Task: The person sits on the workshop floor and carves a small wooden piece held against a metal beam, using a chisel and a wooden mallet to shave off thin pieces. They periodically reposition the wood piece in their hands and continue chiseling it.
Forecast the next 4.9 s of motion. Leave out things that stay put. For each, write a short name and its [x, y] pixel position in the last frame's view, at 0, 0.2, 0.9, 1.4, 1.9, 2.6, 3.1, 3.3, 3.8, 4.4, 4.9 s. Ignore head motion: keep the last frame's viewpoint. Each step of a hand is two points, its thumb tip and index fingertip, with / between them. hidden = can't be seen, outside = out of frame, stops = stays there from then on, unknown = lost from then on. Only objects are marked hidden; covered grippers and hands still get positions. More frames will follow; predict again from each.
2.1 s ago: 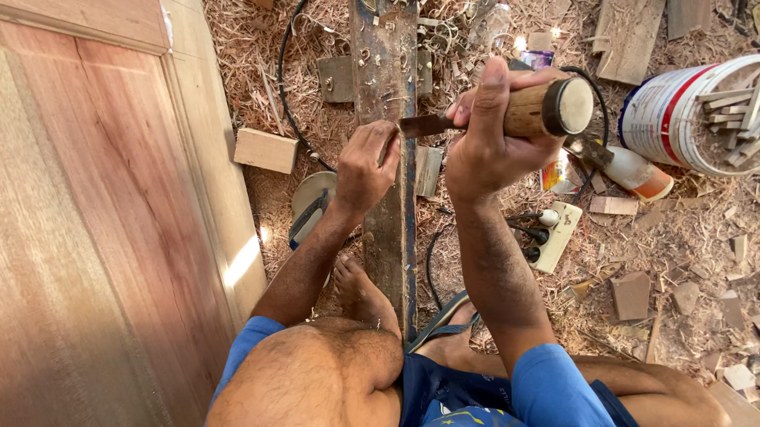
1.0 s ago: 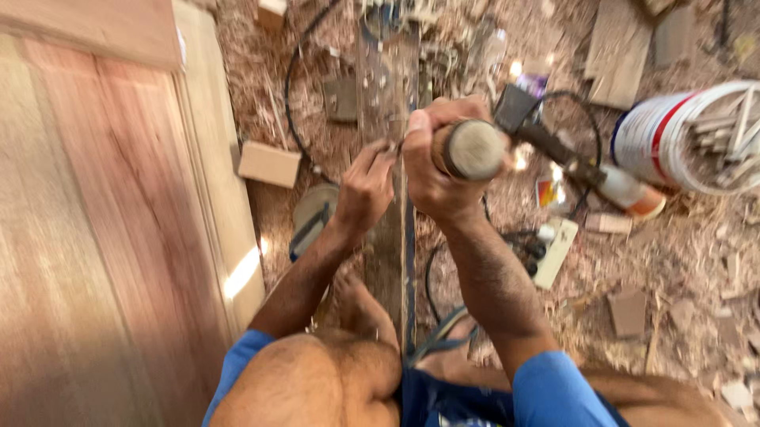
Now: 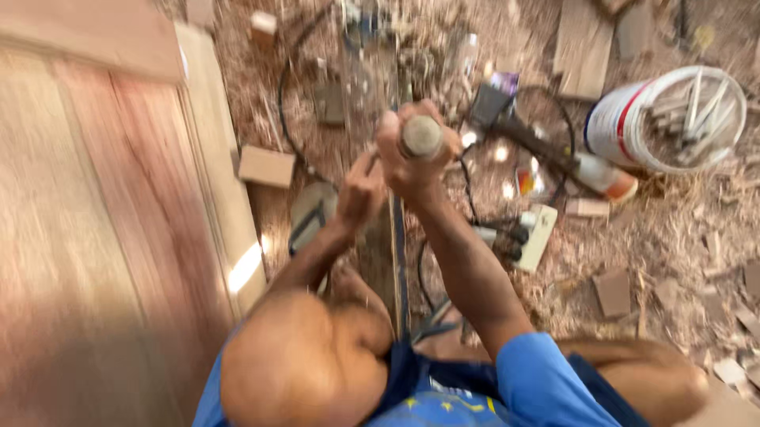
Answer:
chisel with wooden handle: [416, 142] [420, 146] [417, 155] [414, 166] [446, 181] [439, 177] [393, 171] [392, 174] [388, 157] [391, 155] [388, 149]
thin wooden stick: hidden hidden hidden [362, 178] [356, 157] [373, 85] [376, 85] [376, 85] [375, 86] [377, 87] [373, 95]
left hand: [385, 172]/[386, 153] [383, 171]/[384, 157] [377, 175]/[381, 168] [363, 183]/[362, 180] [343, 161]/[340, 154] [380, 109]/[376, 106] [375, 115]/[371, 120] stops
right hand: [396, 120]/[407, 125] [396, 129]/[430, 136] [394, 128]/[395, 143] [407, 148]/[412, 151] [462, 171]/[453, 176] [438, 234]/[452, 191] [393, 200]/[403, 174] [391, 208]/[403, 183] [388, 197]/[397, 173] [391, 183]/[403, 159] [392, 179]/[401, 154]

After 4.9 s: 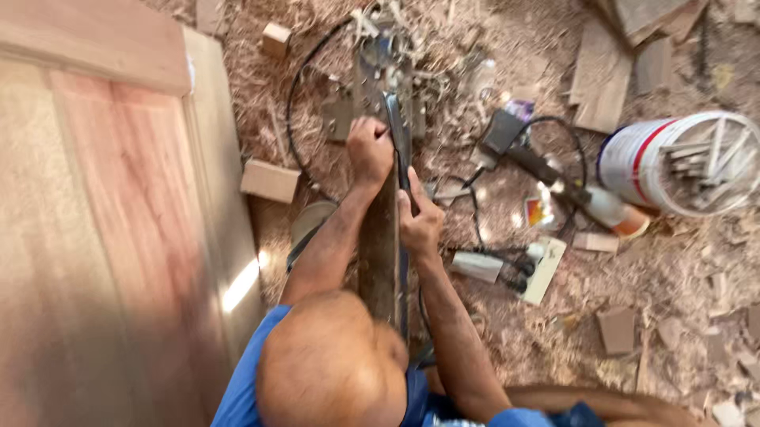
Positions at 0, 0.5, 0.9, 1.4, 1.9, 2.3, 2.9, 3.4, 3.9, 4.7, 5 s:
chisel with wooden handle: [401, 160] [400, 141] [403, 131] [430, 149] [400, 162] [398, 184] [394, 173] [395, 146] [415, 155] [398, 186] [396, 179]
left hand: [385, 126]/[382, 132] [383, 125]/[382, 129] [387, 122]/[384, 128] [392, 122]/[390, 119] [387, 127]/[385, 129] [379, 137]/[376, 137] [376, 141]/[374, 142] [380, 134]/[376, 136] [382, 125]/[379, 122] [378, 133]/[374, 134] [376, 132]/[374, 137]
right hand: [403, 191]/[414, 167] [404, 184]/[414, 158] [406, 170]/[417, 145] [427, 182]/[441, 157] [402, 194]/[413, 168] [397, 206]/[409, 179] [394, 195]/[404, 169] [395, 183]/[408, 158] [414, 188]/[427, 165] [393, 218]/[408, 191] [394, 216]/[408, 190]

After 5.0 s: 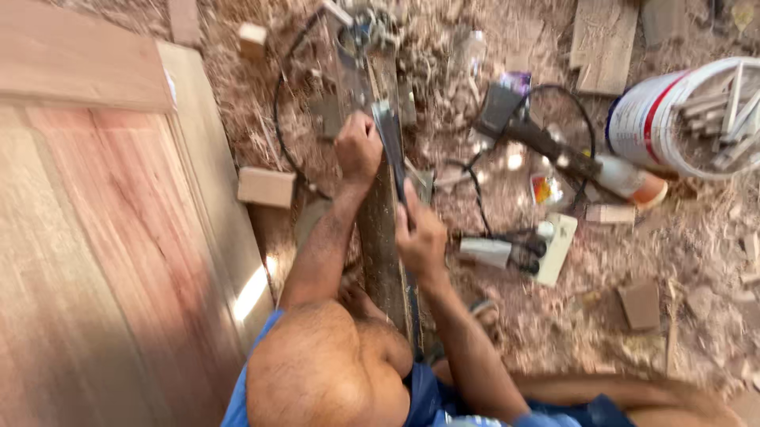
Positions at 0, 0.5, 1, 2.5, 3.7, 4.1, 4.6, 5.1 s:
chisel with wooden handle: [397, 168] [392, 138] [396, 164] [397, 136] [402, 167] [402, 167] [394, 125] [395, 135]
thin wooden stick: [374, 88] [374, 87] [374, 87] [376, 99] [381, 90] [381, 91] [378, 101] [375, 106]
right hand: [398, 206]/[410, 179] [398, 186]/[407, 157] [399, 193]/[408, 166] [401, 171]/[414, 146] [404, 186]/[413, 159] [404, 182]/[415, 154] [401, 161]/[411, 135] [399, 167]/[411, 140]

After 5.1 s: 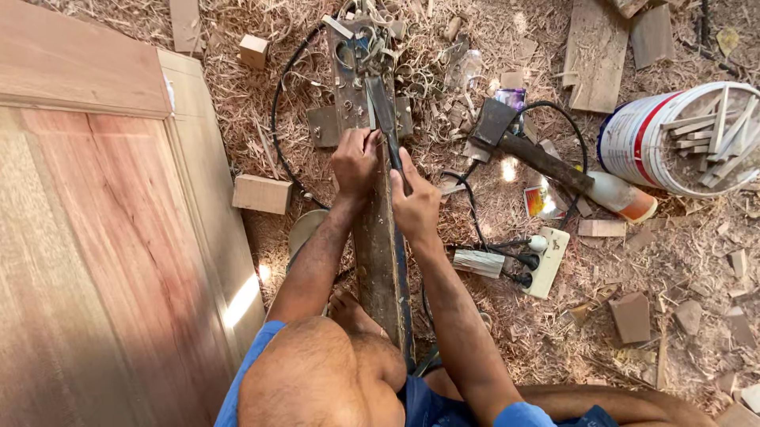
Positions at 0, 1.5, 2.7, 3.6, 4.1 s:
chisel with wooden handle: [391, 142] [391, 169] [390, 170] [387, 136] [427, 179]
thin wooden stick: [372, 114] [370, 103] [371, 98] [369, 109] [391, 132]
left hand: [375, 131]/[370, 134] [371, 135]/[365, 141] [372, 135]/[367, 142] [371, 129]/[365, 121] [379, 164]/[389, 159]
right hand: [394, 175]/[407, 148] [396, 202]/[406, 175] [395, 196]/[405, 172] [397, 165]/[405, 144] [422, 209]/[435, 191]

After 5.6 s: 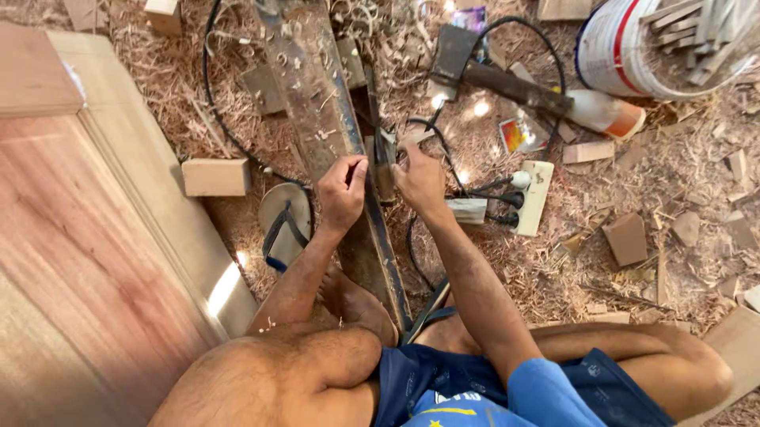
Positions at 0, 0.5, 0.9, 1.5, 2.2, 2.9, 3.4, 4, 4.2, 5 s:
chisel with wooden handle: [378, 136] [378, 131] [378, 131] [378, 131] [459, 148] [410, 158] [359, 193] [440, 162] [397, 170] [266, 222]
small flat wooden block: [387, 147] [388, 143] [434, 153] [375, 145] [322, 143] [323, 151] [328, 149] [327, 151] [326, 150] [331, 155]
left hand: [362, 161]/[361, 158] [366, 162]/[367, 159] [373, 166]/[368, 152] [370, 154]/[368, 141] [319, 141]/[319, 131] [342, 157]/[333, 149] [347, 169]/[334, 152] [340, 160]/[332, 152] [341, 161]/[332, 154] [331, 172]/[322, 161]
right hand: [397, 165]/[401, 147] [392, 155]/[394, 150] [449, 156]/[442, 163] [400, 164]/[402, 146] [447, 157]/[454, 144] [414, 139]/[425, 136] [331, 182]/[331, 177] [420, 142]/[457, 133] [411, 147]/[439, 132] [169, 260]/[219, 249]

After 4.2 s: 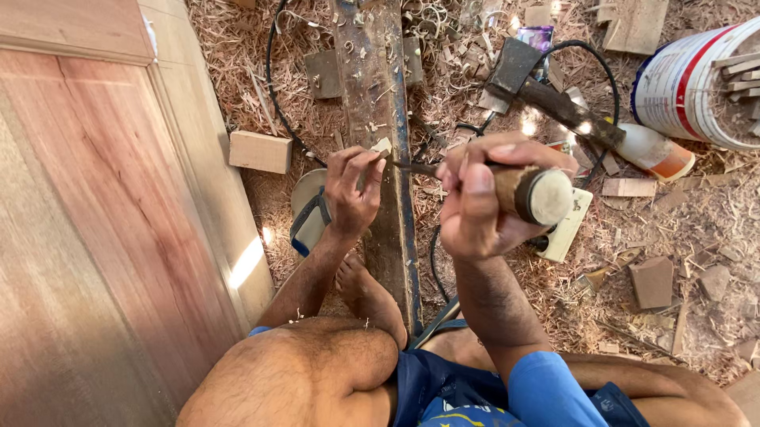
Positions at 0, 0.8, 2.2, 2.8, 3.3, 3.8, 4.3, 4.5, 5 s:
chisel with wooden handle: [481, 180] [313, 209] [315, 197] [412, 142] [406, 120] [412, 117] [417, 141] [410, 97] [442, 98]
small flat wooden block: [381, 148] [377, 151] [378, 151] [377, 146] [377, 136] [377, 127] [377, 118] [375, 116] [369, 126]
left hand: [383, 161]/[375, 154] [372, 171]/[365, 159] [355, 174]/[348, 158] [371, 154]/[362, 146] [380, 132]/[377, 125] [374, 131]/[376, 127] [381, 127]/[379, 121] [374, 126]/[375, 122] [364, 134]/[358, 128]
right hand: [479, 160]/[511, 150] [219, 231]/[267, 228] [221, 220]/[265, 191] [390, 120]/[401, 117] [375, 100]/[406, 101] [378, 81]/[388, 93] [387, 89]/[398, 105] [381, 79]/[380, 96] [447, 59]/[450, 64]

